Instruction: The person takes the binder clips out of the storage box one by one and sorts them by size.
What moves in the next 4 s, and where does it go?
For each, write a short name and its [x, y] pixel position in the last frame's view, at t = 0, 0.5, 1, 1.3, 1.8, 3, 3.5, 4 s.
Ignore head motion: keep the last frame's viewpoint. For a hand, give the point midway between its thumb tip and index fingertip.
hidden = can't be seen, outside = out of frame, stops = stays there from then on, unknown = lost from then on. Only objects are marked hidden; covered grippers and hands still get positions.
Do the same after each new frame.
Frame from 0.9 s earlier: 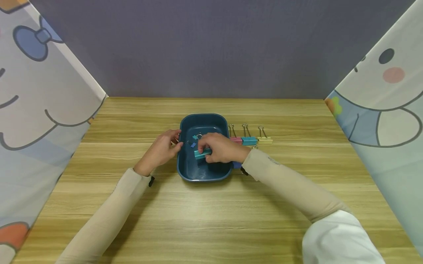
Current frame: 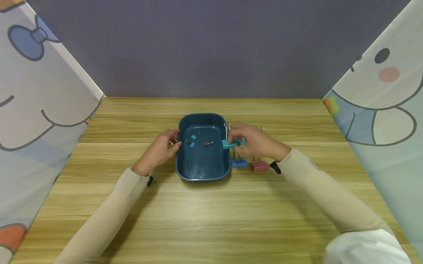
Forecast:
large teal binder clip: [230, 144] [247, 144] [266, 148] [273, 152] [276, 162] [274, 164] [274, 164] hidden
right hand: [233, 147] [251, 148] [270, 153] [276, 157] [281, 166] [267, 157] [244, 149] [222, 144]

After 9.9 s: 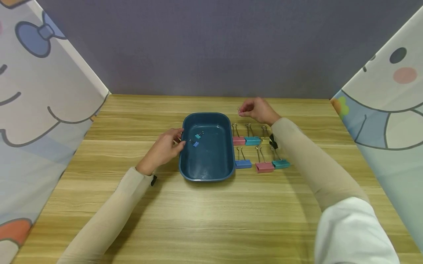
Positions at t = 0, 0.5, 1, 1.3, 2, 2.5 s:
small pink binder clip: [241, 111] [240, 119] stops
right hand: [240, 113] [240, 120] [241, 123] [241, 123] [242, 114] unknown

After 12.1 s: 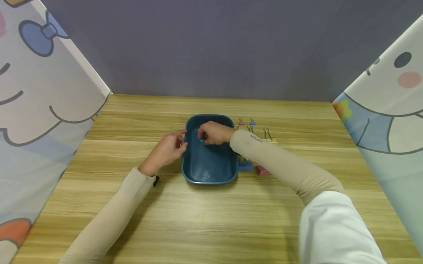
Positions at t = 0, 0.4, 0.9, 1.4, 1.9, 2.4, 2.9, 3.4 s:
small teal binder clip: [203, 139] [205, 142] [206, 143] [206, 142] [207, 136] [227, 120] [254, 116] [262, 121]
right hand: [200, 143] [203, 144] [204, 143] [204, 144] [205, 136] [227, 120] [256, 115] [264, 122]

